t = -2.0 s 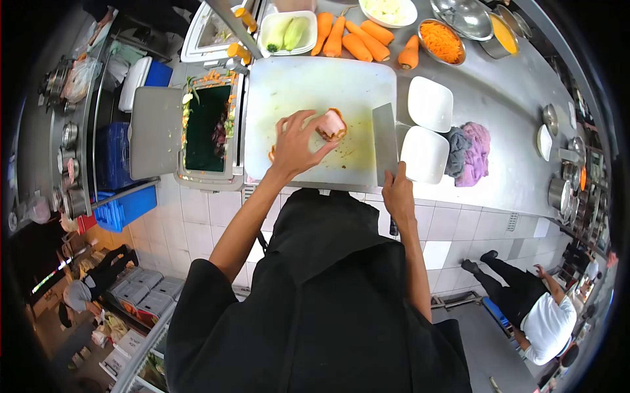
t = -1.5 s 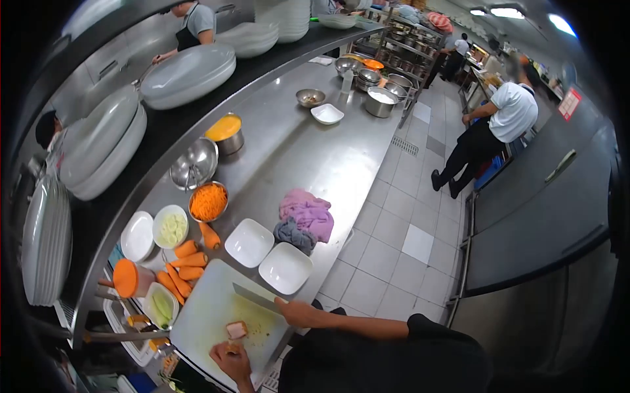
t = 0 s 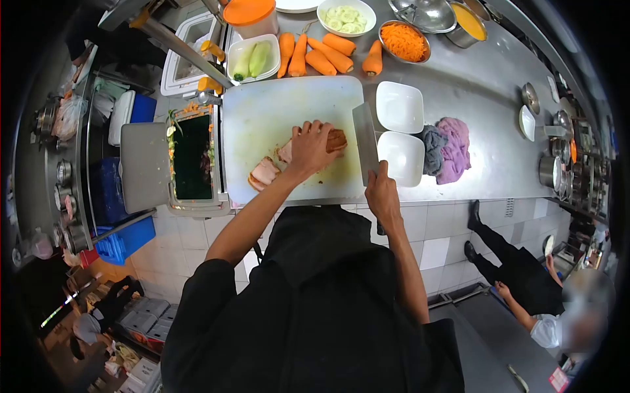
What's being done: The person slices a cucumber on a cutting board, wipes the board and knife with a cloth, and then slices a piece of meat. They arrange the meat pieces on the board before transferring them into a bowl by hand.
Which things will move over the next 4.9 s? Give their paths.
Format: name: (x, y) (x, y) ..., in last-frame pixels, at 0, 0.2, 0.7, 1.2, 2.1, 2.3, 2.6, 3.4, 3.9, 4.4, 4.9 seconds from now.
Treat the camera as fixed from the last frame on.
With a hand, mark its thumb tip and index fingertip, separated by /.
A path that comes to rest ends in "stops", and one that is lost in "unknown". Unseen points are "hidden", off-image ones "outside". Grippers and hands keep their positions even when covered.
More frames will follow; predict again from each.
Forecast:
steel cleaver: (366, 143) (361, 142) (342, 149) (335, 134) (350, 143) (348, 135) (344, 124) (317, 148) (303, 156) (294, 144) (295, 136)
left hand: (336, 150)/(331, 125) (327, 154)/(323, 130) (327, 152)/(326, 130) (321, 151)/(320, 133) (336, 148)/(335, 129) (337, 148)/(336, 128) (335, 149)/(333, 125) (288, 160)/(288, 132) (288, 155)/(287, 136) (287, 156)/(284, 139) (288, 160)/(284, 142)
right hand: (371, 173)/(379, 167) (373, 174)/(378, 165) (357, 189)/(359, 174) (348, 174)/(351, 160) (367, 182)/(369, 170) (362, 170)/(363, 158) (355, 157)/(361, 148) (327, 178)/(336, 170) (319, 193)/(320, 175) (307, 178)/(313, 165) (305, 169)/(313, 157)

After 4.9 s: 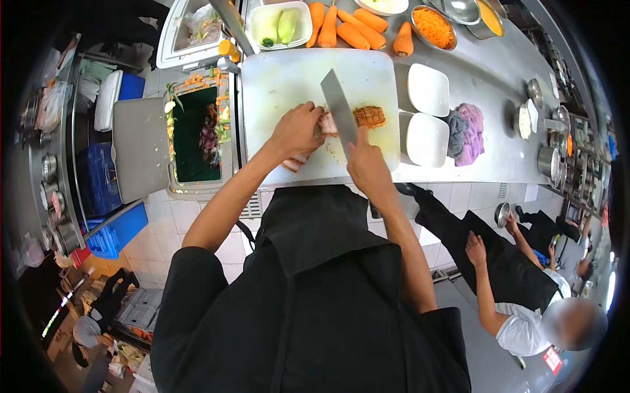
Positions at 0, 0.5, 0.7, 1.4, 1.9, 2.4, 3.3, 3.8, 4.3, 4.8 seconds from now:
steel cleaver: (340, 111) (353, 132) (349, 124) (364, 127) (325, 124) (303, 124) (307, 110) (304, 105) (340, 119) (281, 150)
layered pork belly piece: (298, 158) (298, 158) (298, 158) (299, 152) (300, 124) (298, 125) (300, 123) stops
pork belly piece with browned edge: (291, 164) (291, 164) (291, 164) (291, 164) (291, 164) (291, 164) (291, 164) (291, 164) (288, 159) (271, 153)
left hand: (324, 136)/(319, 116) (334, 132)/(334, 112) (337, 132)/(335, 113) (303, 160)/(313, 135) (301, 130)/(295, 110) (291, 122)/(294, 116) (288, 122)/(291, 115) (298, 116)/(301, 110) (291, 170)/(296, 153) (275, 161)/(271, 145)
right hand: (350, 147)/(359, 134) (368, 172)/(371, 159) (359, 158)/(366, 150) (371, 159)/(382, 153) (338, 157)/(346, 146) (321, 156)/(326, 145) (323, 143)/(331, 134) (319, 139)/(325, 128) (351, 148)/(361, 139) (309, 184)/(310, 172)

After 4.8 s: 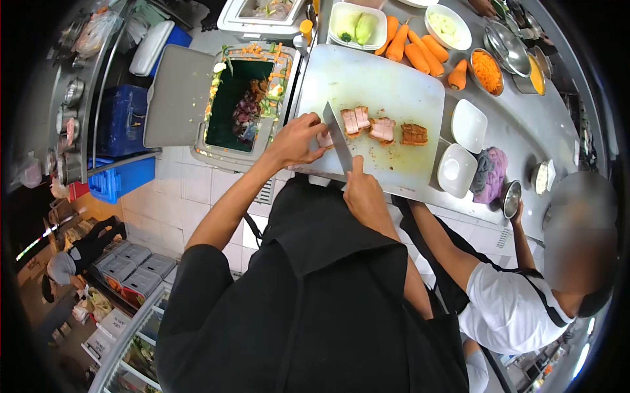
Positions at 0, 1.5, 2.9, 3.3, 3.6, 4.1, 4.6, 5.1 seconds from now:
steel cleaver: (339, 138) (342, 135) (291, 79) stops
layered pork belly piece: (355, 120) (355, 120) (356, 119) (353, 122) (355, 108) (328, 133) (341, 126) (347, 124)
pork belly piece with browned edge: (324, 139) (331, 138) hidden hidden (332, 142) (326, 144) (341, 137) (342, 134)
left hand: (323, 147)/(323, 132) (325, 131)/(333, 124) (345, 135)/(342, 103) (350, 137)/(348, 107) (353, 122)/(349, 98) (331, 148)/(320, 120) (334, 128)/(328, 118) (339, 120)/(331, 115)
right hand: (351, 177)/(356, 167) (353, 170)/(358, 164) (372, 122)/(364, 92) (365, 126)/(360, 103) (364, 117)/(362, 96) (341, 138)/(333, 116) (350, 128)/(352, 122) (418, 148)/(418, 120)

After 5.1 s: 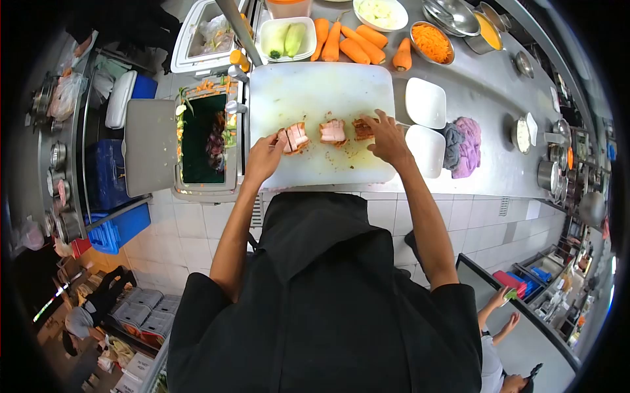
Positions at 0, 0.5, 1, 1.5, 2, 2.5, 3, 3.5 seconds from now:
roast pork piece with brown crispy skin: (364, 129) (338, 128) (325, 132) (324, 128) (284, 142) (294, 135) (419, 156) (428, 151)
left hand: (285, 135)/(280, 131) (273, 127)/(265, 123) (275, 132)/(272, 132) (278, 132)/(281, 132) (277, 129)/(287, 136) (283, 121)/(281, 128) (436, 146)/(418, 135) (444, 139)/(416, 131)
right hand: (373, 140)/(365, 112) (343, 135)/(335, 116) (327, 143)/(317, 119) (321, 136)/(322, 117) (280, 151)/(279, 123) (303, 122)/(301, 134) (428, 151)/(410, 148) (431, 167)/(420, 169)

